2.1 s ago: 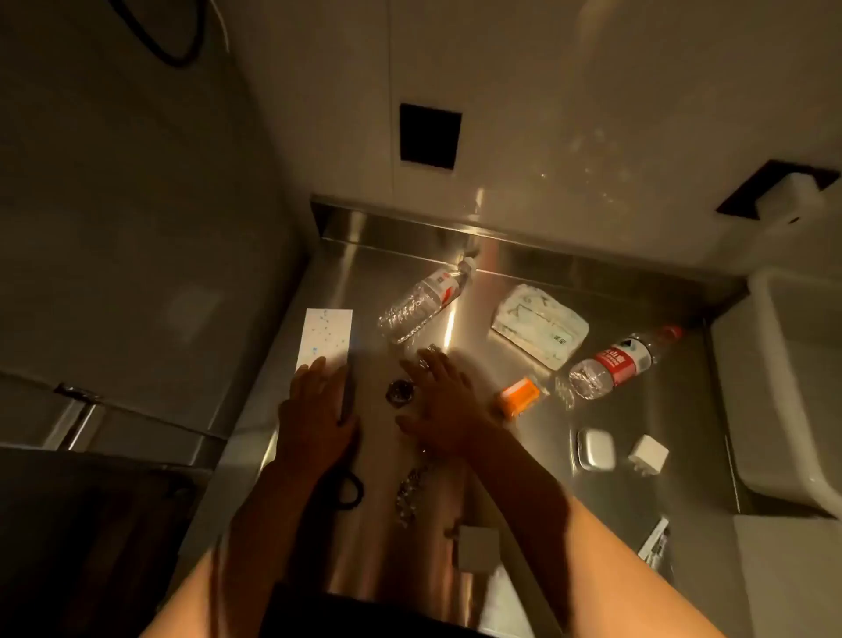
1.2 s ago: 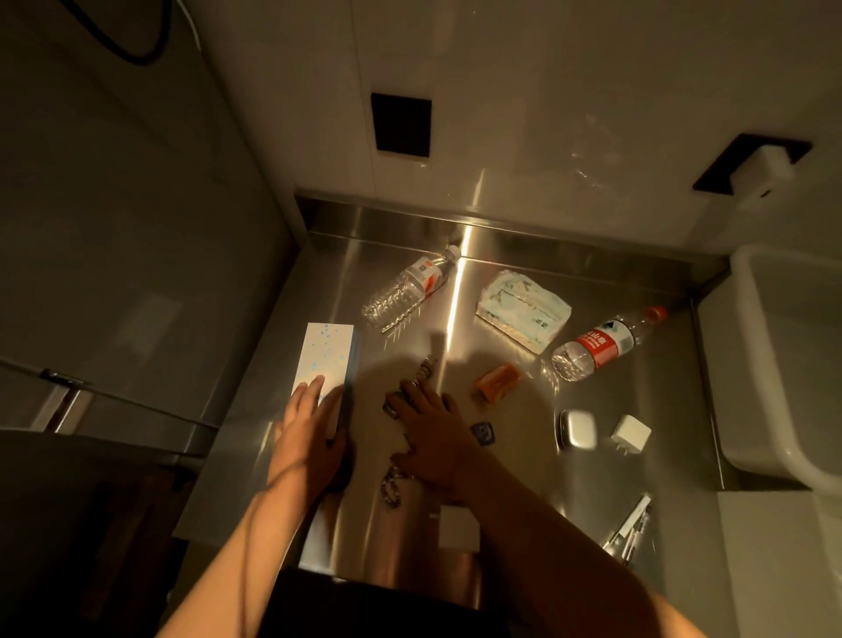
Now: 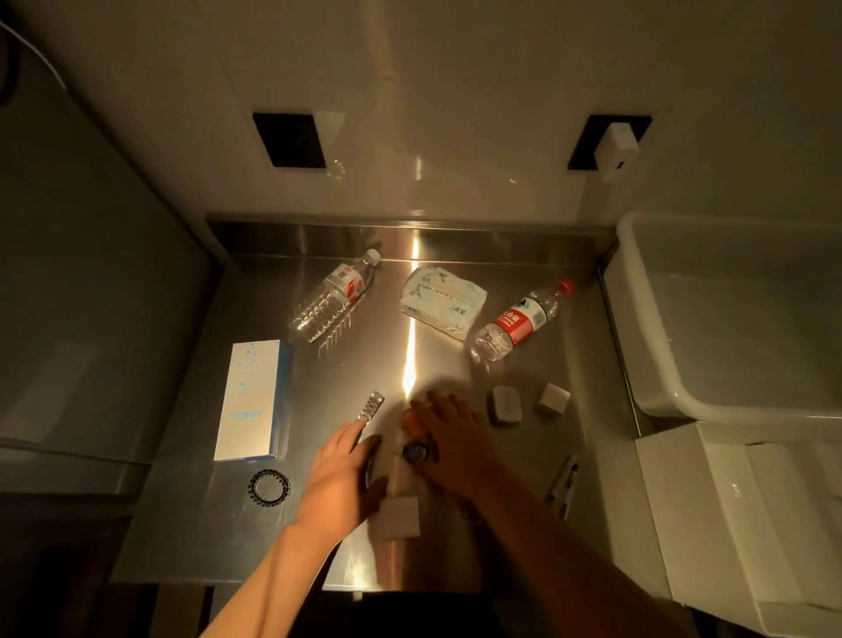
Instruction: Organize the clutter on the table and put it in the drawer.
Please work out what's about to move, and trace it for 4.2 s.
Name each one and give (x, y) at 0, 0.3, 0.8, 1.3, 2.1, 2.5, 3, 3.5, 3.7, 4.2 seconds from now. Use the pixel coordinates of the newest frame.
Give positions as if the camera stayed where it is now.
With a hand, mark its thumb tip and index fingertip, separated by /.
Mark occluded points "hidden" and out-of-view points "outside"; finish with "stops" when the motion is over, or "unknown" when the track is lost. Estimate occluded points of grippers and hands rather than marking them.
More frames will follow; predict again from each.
orange snack packet: (413, 422) (414, 447) stops
silver-white earbud case: (507, 405) (507, 405) (507, 405) (513, 397) (468, 428) (458, 431) stops
small white plug charger: (554, 400) (554, 400) (548, 397) (548, 402) (503, 442) (498, 442) (490, 442) stops
silver metal wristwatch: (367, 413) (372, 436) (369, 462) stops
small blue and white packet: (417, 451) (413, 482) hidden hidden hidden (417, 482) stops
black and white pens: (566, 487) (566, 487) (566, 487) (566, 487) (566, 487) (562, 516) (547, 495) (487, 515) (479, 523) (494, 498)
left hand: (383, 486)/(378, 439) (386, 489)/(386, 457) (495, 451)/(492, 412) (542, 452)/(540, 405) (487, 490)/(489, 444) (527, 508)/(533, 454) (497, 499)/(503, 444) (454, 499)/(457, 445) (414, 505)/(413, 445) (301, 530)/(309, 477)
right hand: (409, 456)/(415, 402) (411, 488)/(417, 427) (528, 440)/(542, 389) (544, 435)/(561, 386) (504, 483)/(510, 434) (568, 498)/(580, 454) (542, 499)/(543, 456) (497, 490)/(513, 443) (487, 488)/(496, 441) (402, 504)/(391, 459)

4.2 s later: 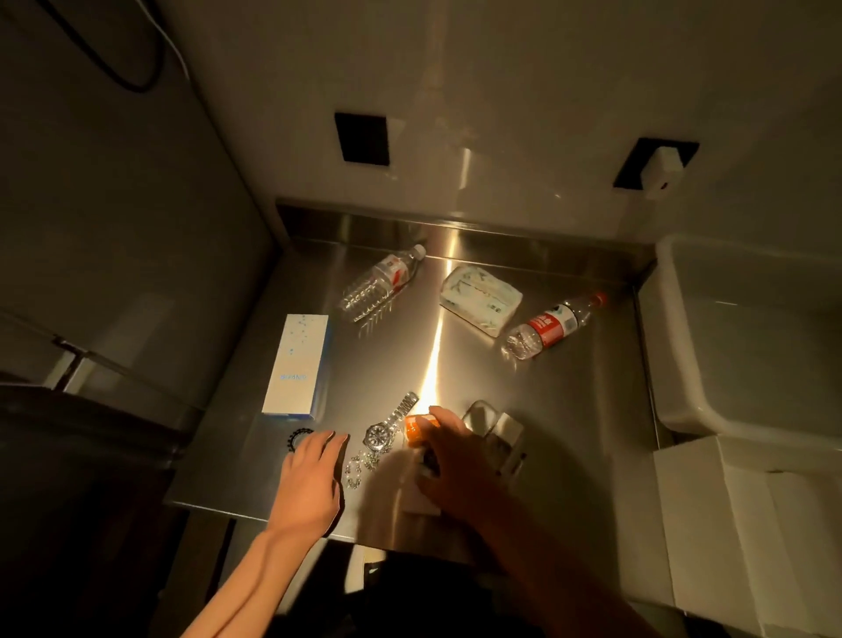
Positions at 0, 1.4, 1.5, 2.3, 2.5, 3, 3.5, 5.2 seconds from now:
pale green tissue pack: (480, 300) (480, 300) (480, 300) (480, 300) (480, 300) (483, 296) (476, 303) (453, 351)
clear bottle with red cap: (553, 326) (553, 326) (553, 326) (553, 326) (553, 326) (556, 325) (554, 335) (554, 416)
black coiled bracelet: (301, 441) (313, 438) (316, 442) (347, 454) (354, 457) (374, 465) stops
left hand: (330, 484)/(342, 438) (348, 485)/(336, 448) (352, 492)/(343, 456) (421, 469)/(423, 422) (452, 415)/(451, 371) (485, 328)/(493, 286) (480, 335)/(487, 308) (375, 315)/(368, 283)
right hand: (425, 471)/(419, 431) (397, 482)/(388, 428) (388, 487)/(383, 435) (441, 423)/(455, 380) (493, 390)/(498, 353) (541, 339)/(538, 308) (537, 346)/(531, 315) (443, 359)/(454, 319)

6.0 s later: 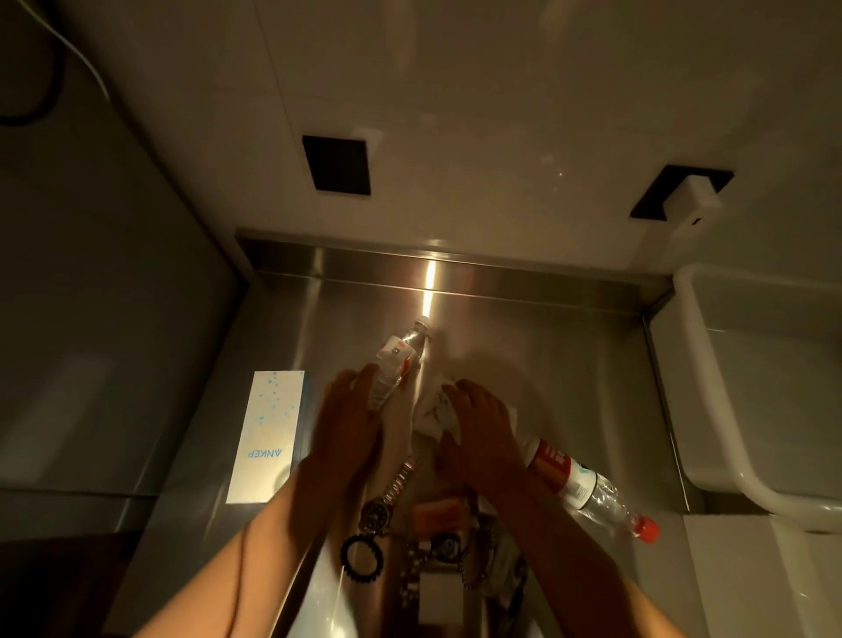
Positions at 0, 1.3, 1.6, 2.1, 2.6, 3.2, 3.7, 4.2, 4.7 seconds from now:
white and blue Anker box: (268, 435) (306, 528) (322, 551) stops
clear bottle with white cap: (389, 368) (390, 415) stops
black and white pens: (502, 582) (502, 582) (502, 582) (502, 582) (502, 582) (502, 582) (502, 582) (502, 582) (525, 536)
left hand: (377, 398)/(376, 367) (340, 590)/(298, 536) (377, 606)/(312, 549) (424, 593)/(403, 536) (474, 626)/(473, 562) (480, 637)/(475, 569) outside/(468, 571) (467, 602)/(466, 550) (496, 605)/(488, 555)
right hand: (442, 427)/(448, 381) (399, 514)/(380, 455) (420, 529)/(397, 470) (475, 554)/(463, 491) (515, 601)/(511, 542) (537, 620)/(511, 572) (533, 606)/(508, 552) (539, 606)/(501, 551) outside

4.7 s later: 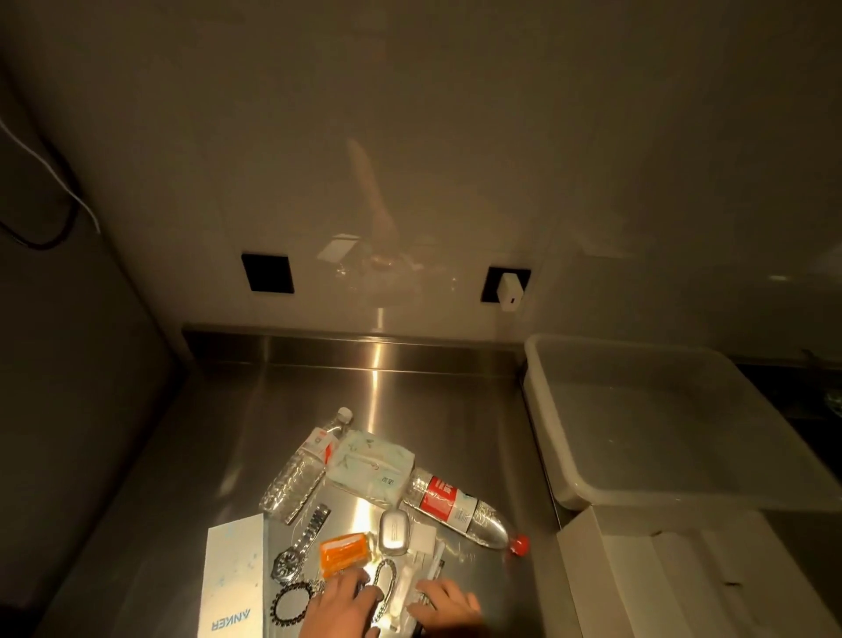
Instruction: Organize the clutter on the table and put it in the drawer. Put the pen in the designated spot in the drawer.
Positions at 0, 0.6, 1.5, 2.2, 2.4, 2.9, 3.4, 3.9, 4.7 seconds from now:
black and white pens: (433, 579) (444, 601) (441, 627) (439, 634) (438, 623) (413, 574) (434, 544) (445, 549) (459, 533)
left hand: (391, 625)/(387, 583) (425, 631)/(423, 612) (440, 627)/(440, 610) (438, 636)/(440, 617) (437, 626)/(440, 608) (404, 579)/(417, 570) (409, 567)/(424, 530) (424, 567)/(441, 539) (469, 559)/(467, 536)
right hand: outside outside/(449, 631) outside (462, 618)/(461, 608) (465, 615)/(463, 614) (426, 573)/(413, 556) (452, 561)/(445, 525) (468, 564)/(457, 532) (504, 535)/(492, 511)

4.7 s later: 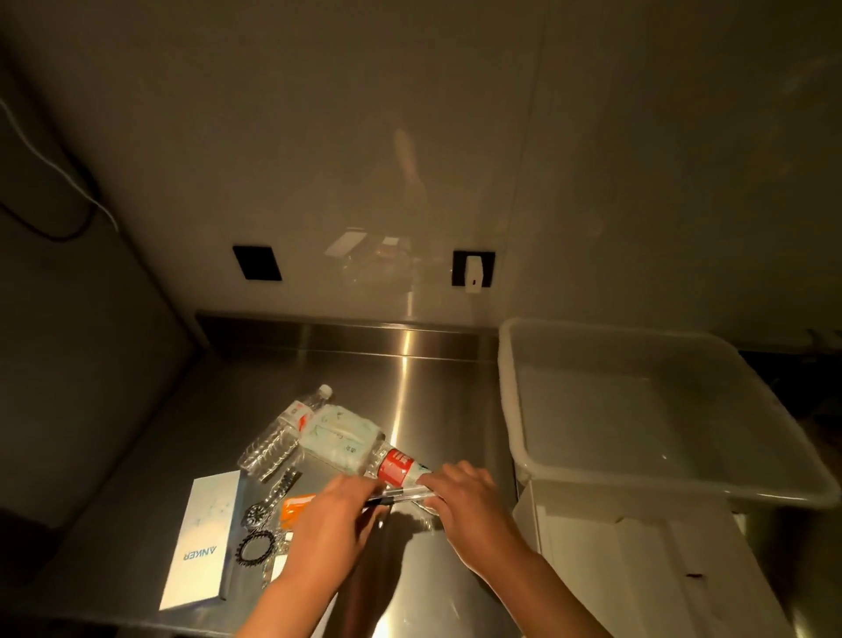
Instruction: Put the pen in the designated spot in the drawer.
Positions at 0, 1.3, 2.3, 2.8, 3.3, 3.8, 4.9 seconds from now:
black and white pens: (400, 496) (440, 497) (626, 531) (647, 554) (639, 555) (683, 569) hidden
left hand: (384, 510)/(386, 490) (425, 508)/(432, 481) (608, 537)/(617, 523) (633, 560)/(633, 549) (621, 556)/(628, 547) (637, 568)/(649, 538) (619, 582)/(648, 556)
right hand: (426, 494)/(420, 472) (470, 499)/(455, 480) (616, 537)/(599, 521) (637, 562)/(620, 544) (624, 560)/(611, 546) (673, 578)/(676, 586) (664, 589)/(654, 539)

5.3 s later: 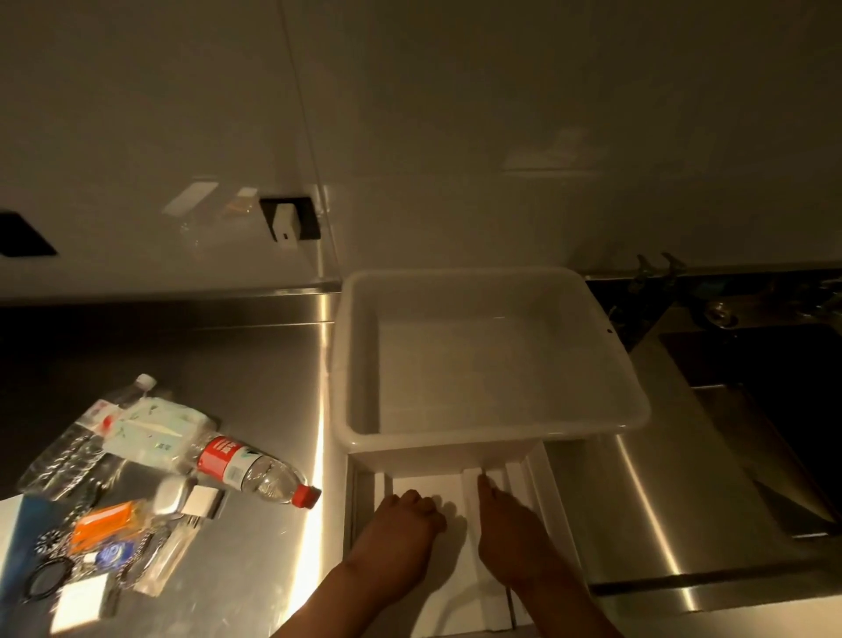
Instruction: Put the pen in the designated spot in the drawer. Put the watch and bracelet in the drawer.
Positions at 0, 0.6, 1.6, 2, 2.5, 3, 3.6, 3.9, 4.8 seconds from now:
large white square charger: (83, 602) (83, 602) (96, 595) (107, 597) (89, 592) (162, 506) (398, 492) hidden hidden
thin beaded bracelet: (142, 556) (142, 556) (142, 556) (136, 564) (148, 549) (200, 470) (441, 475) (464, 484) (443, 487)
long clear plastic case: (166, 559) (166, 559) (166, 559) (153, 577) (159, 567) (210, 500) (442, 499) (460, 502) (448, 510)
left hand: (418, 533)/(445, 514) (339, 504)/(361, 481) (82, 614)/(90, 564) (77, 633)/(97, 573) (63, 620)/(77, 571) (150, 534)/(153, 484) (396, 522)/(397, 479) (422, 505)/(426, 481) (407, 491)/(410, 488)
right hand: (486, 527)/(481, 469) (373, 466)/(352, 449) (149, 573)/(132, 540) (156, 580)/(150, 587) (147, 581)/(145, 556) (191, 509)/(187, 476) (440, 515)/(440, 488) (461, 511)/(455, 478) (460, 508)/(434, 481)

